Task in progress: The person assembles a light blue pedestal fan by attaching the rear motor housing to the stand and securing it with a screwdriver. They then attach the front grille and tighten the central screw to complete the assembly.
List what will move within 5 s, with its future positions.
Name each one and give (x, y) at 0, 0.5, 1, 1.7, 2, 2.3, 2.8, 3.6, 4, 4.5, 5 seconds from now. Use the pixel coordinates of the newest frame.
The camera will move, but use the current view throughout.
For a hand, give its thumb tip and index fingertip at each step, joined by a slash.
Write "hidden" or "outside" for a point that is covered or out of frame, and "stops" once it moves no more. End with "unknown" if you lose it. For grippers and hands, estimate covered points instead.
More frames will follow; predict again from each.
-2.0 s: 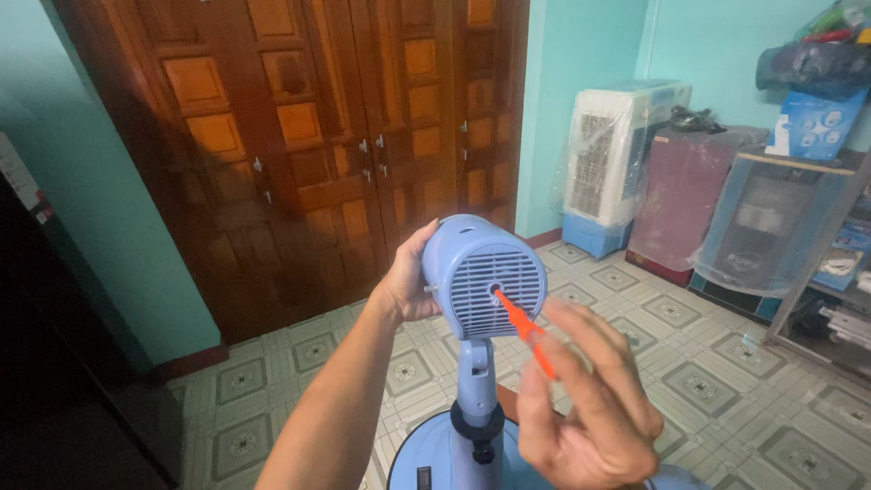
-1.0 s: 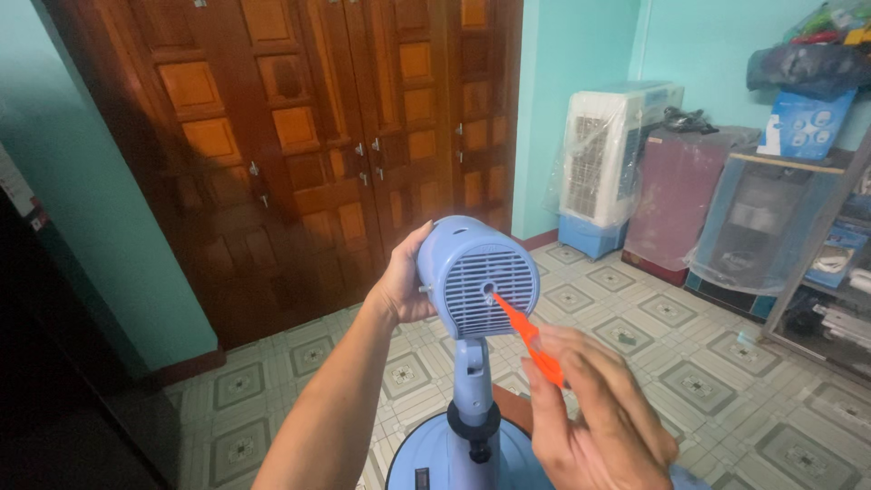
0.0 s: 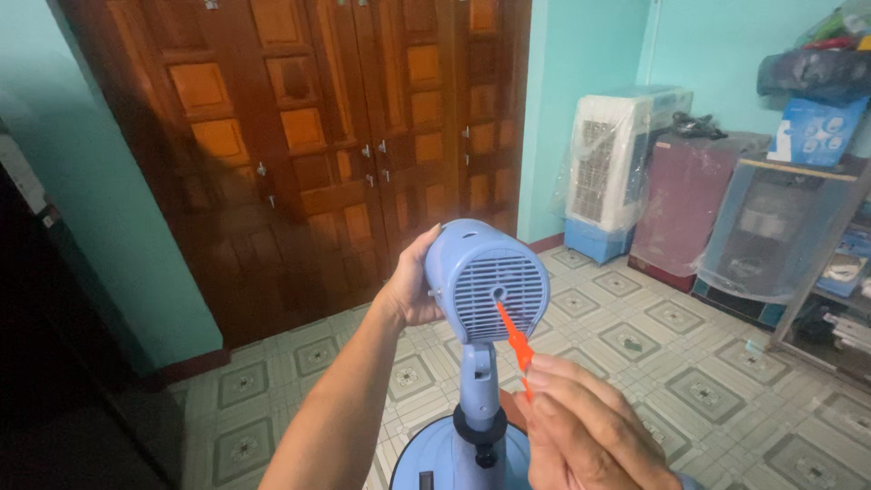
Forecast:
light blue pedestal fan: (479, 362) (480, 361) (478, 360) (479, 361) (478, 360) (477, 361) (476, 367) (470, 403) (499, 466) outside outside
orange screwdriver: (519, 344) (525, 328) (526, 331) (528, 326) (528, 322) (528, 320) (594, 375) (533, 407) outside outside outside
left hand: (435, 223)/(485, 246) (437, 223)/(487, 246) (435, 223)/(485, 246) (435, 224)/(484, 245) (435, 223)/(486, 242) (433, 223)/(482, 241) (455, 208)/(476, 237) (485, 233)/(460, 254) (557, 317)/(465, 281) outside/(544, 463) outside
right hand: (524, 388)/(540, 381) (528, 370)/(546, 357) (532, 372)/(552, 354) (532, 355)/(557, 325) (537, 350)/(547, 324) (535, 344)/(555, 316) (618, 317)/(621, 296) (568, 297)/(507, 310) (683, 438)/(558, 414) outside outside

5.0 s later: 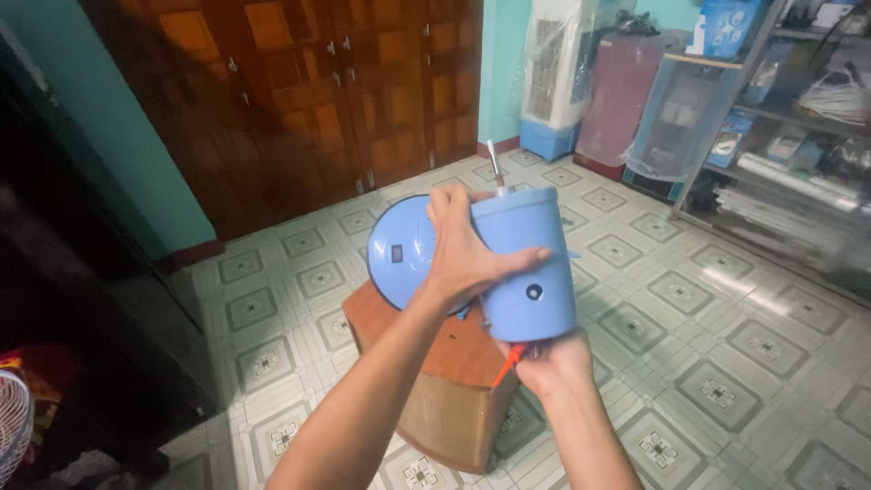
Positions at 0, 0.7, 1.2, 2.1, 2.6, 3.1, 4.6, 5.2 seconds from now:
light blue pedestal fan: (490, 272) (474, 240) (453, 187) (439, 159) (432, 150) (431, 146) stops
orange screwdriver: (512, 361) (513, 321) (500, 222) (477, 174) (485, 131) (474, 95) (470, 75) (469, 72)
left hand: (544, 260)/(487, 203) (514, 186)/(463, 152) (470, 95)/(428, 100) (429, 55)/(415, 79) (409, 66)/(405, 75) (402, 77)/(415, 101) (393, 64)/(413, 104) (390, 62)/(411, 110)
right hand: (554, 304)/(534, 291) (536, 263)/(516, 258) (519, 152)/(494, 171) (490, 97)/(470, 121) (467, 92)/(464, 92) (458, 76)/(461, 66) (452, 52)/(444, 60) (451, 48)/(443, 66)

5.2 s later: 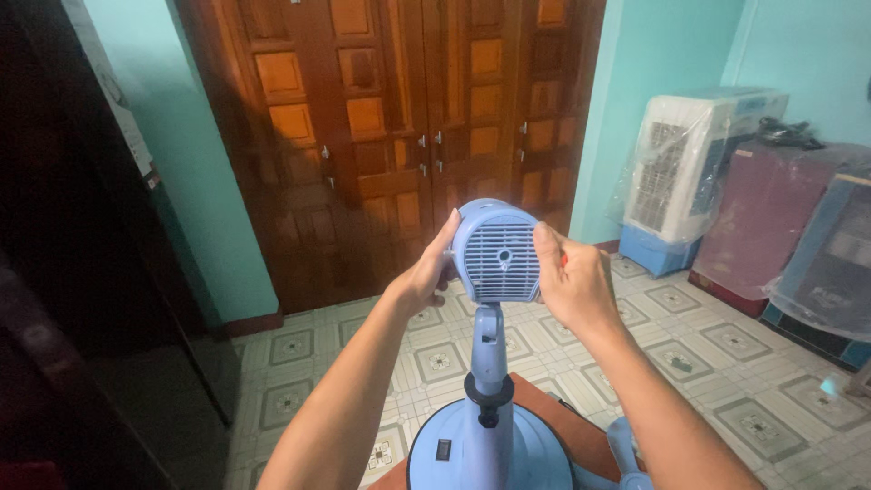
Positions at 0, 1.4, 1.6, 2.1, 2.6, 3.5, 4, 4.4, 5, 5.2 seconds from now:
orange screwdriver: (563, 260) (556, 285) (565, 283) (570, 282) (564, 327) (548, 326) (543, 329) (550, 330) (547, 328) (552, 318)
left hand: (448, 215)/(472, 271) (449, 219)/(469, 263) (453, 220)/(475, 262) (443, 227)/(477, 273) (456, 280)/(447, 252) (505, 312)/(448, 249) (521, 316)/(443, 238) (502, 296)/(439, 230) (508, 306)/(436, 232) (469, 305)/(443, 249)
right hand: (537, 226)/(523, 239) (537, 247)/(541, 235) (546, 245)/(543, 233) (550, 245)/(543, 235) (557, 229)/(524, 247) (542, 230)/(508, 249) (534, 241)/(518, 259) (528, 284)/(519, 271) (524, 277)/(520, 268) (503, 293)/(551, 250)

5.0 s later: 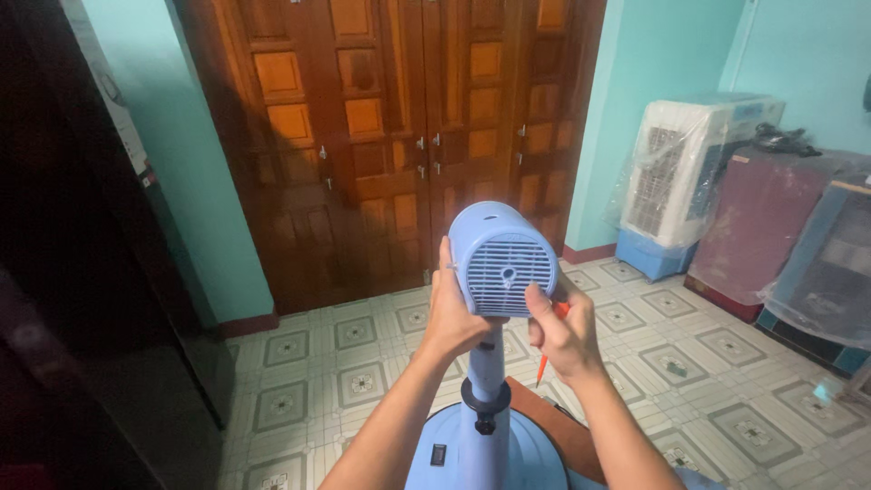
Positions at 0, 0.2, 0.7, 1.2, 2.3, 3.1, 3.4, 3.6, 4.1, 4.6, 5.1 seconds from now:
light blue pedestal fan: (486, 348) (481, 346) (476, 346) (492, 327) (505, 327) stops
orange screwdriver: (550, 340) (556, 330) (516, 318) (518, 316) (549, 325) (528, 329) (536, 324) (537, 322) (537, 320) (539, 320) (534, 327)
left hand: (510, 315)/(438, 238) (470, 314)/(444, 255) (447, 213)/(512, 229) (461, 218)/(517, 226) (458, 224)/(509, 228) stops
right hand: (528, 288)/(523, 278) (506, 304)/(555, 260) (453, 303)/(560, 239) (456, 297)/(554, 243) (481, 301)/(564, 253) (470, 306)/(563, 254) (473, 300)/(570, 253) (473, 299)/(572, 251) (471, 297)/(573, 249) (473, 300)/(574, 251) (474, 304)/(572, 254)

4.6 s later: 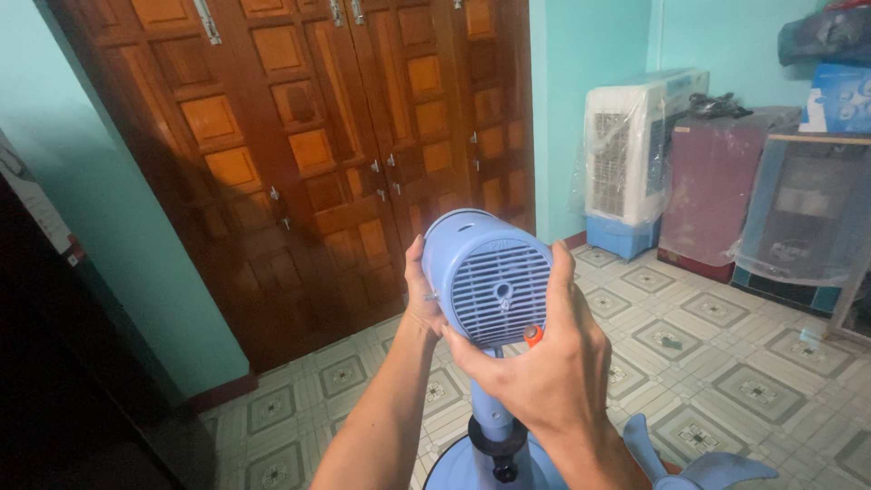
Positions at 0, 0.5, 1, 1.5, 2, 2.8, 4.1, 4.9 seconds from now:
light blue pedestal fan: (490, 351) (491, 352) (494, 350) (493, 351) (493, 363) (496, 440) stops
orange screwdriver: (533, 335) (529, 344) (530, 343) (529, 343) (535, 356) outside outside outside
left hand: (417, 236)/(476, 236) (416, 235)/(477, 232) (416, 250)/(476, 240) (419, 250)/(478, 244) (414, 249)/(480, 245) (540, 461)/(533, 442) outside outside
right hand: (448, 326)/(557, 240) (451, 330)/(556, 245) (452, 332)/(556, 247) (450, 331)/(557, 247) (450, 343)/(568, 251) (572, 419)/(511, 406) outside outside

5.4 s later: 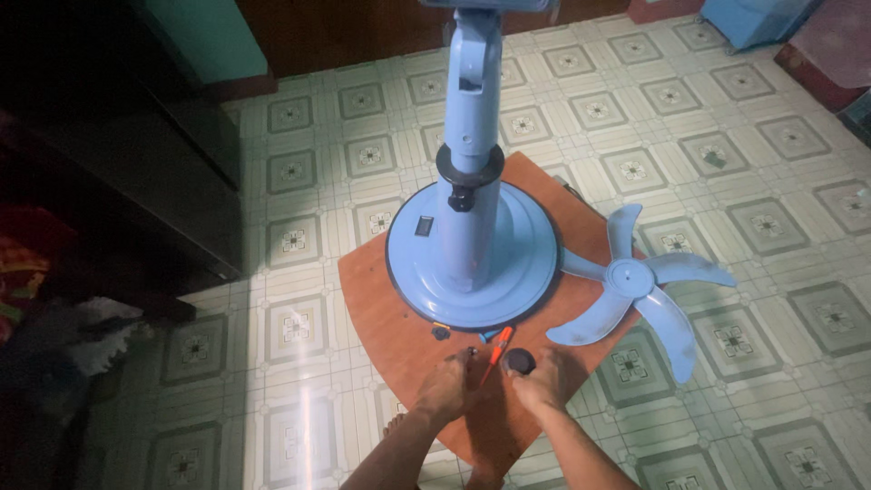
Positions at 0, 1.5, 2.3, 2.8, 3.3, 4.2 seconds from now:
light blue pedestal fan: (470, 177) (524, 107) (529, 102) (529, 99) stops
left hand: (480, 387)/(475, 353) (498, 109)/(500, 98) (493, 89)/(502, 97) stops
right hand: (513, 369)/(541, 348) (458, 181)/(476, 198) (471, 175)/(482, 181) (493, 170)/(474, 183) (443, 172)/(473, 162) (465, 162)/(479, 182)

